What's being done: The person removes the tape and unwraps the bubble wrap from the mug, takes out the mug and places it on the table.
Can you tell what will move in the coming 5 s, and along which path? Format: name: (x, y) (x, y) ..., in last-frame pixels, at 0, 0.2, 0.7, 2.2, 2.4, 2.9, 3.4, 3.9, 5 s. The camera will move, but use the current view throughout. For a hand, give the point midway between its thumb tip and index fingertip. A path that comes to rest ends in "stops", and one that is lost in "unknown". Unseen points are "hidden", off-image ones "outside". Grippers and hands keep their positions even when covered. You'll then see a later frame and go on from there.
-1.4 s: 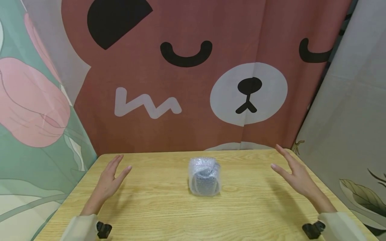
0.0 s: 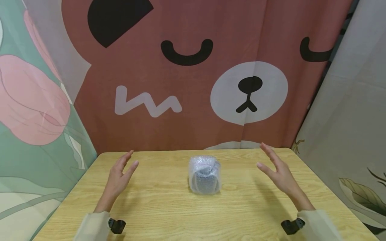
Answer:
left hand: (136, 157) (138, 157) (144, 156) (168, 152) (173, 152) (181, 153) (190, 155) (198, 156) (212, 164)
right hand: (262, 155) (259, 155) (254, 156) (233, 164) (230, 165) (224, 168) (221, 170) (219, 171) (218, 171)

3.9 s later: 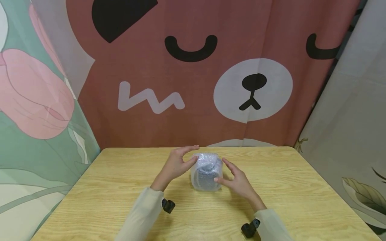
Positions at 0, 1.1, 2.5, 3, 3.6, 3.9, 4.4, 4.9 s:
left hand: (201, 153) (215, 161) (217, 163) stops

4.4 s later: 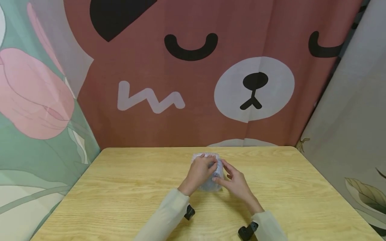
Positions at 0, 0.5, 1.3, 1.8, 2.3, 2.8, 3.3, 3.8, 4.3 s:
left hand: (219, 164) (219, 163) (218, 161) (219, 161) (219, 162) (219, 161) (218, 158) (215, 155) (214, 154)

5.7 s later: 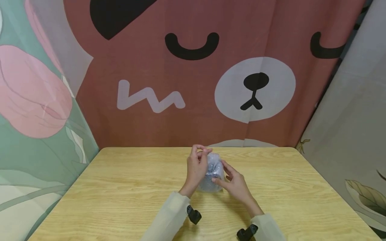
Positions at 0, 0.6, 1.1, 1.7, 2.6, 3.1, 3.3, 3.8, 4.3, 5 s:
clear bubble wrap: (210, 173) (210, 173) (209, 173) (208, 173) (207, 172) (205, 172) (205, 173) (205, 172) (203, 172) (201, 172)
left hand: (208, 150) (206, 149) (202, 148) (200, 147) (195, 149) (193, 150) (191, 149) (192, 156) (187, 155) (178, 156)

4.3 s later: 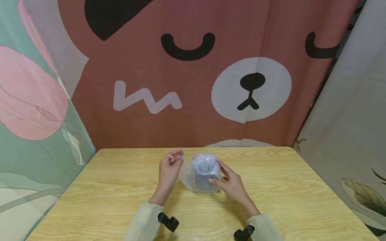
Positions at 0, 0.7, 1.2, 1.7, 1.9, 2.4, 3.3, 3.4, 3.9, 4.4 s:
clear bubble wrap: (200, 173) (198, 173) (195, 173) stops
left hand: (184, 156) (175, 156) (170, 158) (167, 161) (166, 162) (163, 164) (159, 169) (159, 170) (158, 171) (154, 167)

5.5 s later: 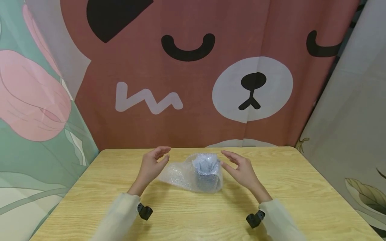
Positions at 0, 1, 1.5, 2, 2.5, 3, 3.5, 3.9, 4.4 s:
left hand: (171, 153) (197, 164) (197, 165) (195, 163) (194, 160) (192, 157) (193, 157) (196, 158) (199, 159)
right hand: (223, 158) (215, 164) (216, 164) (217, 162) (217, 159) (218, 156) (218, 156) (216, 160) (217, 162)

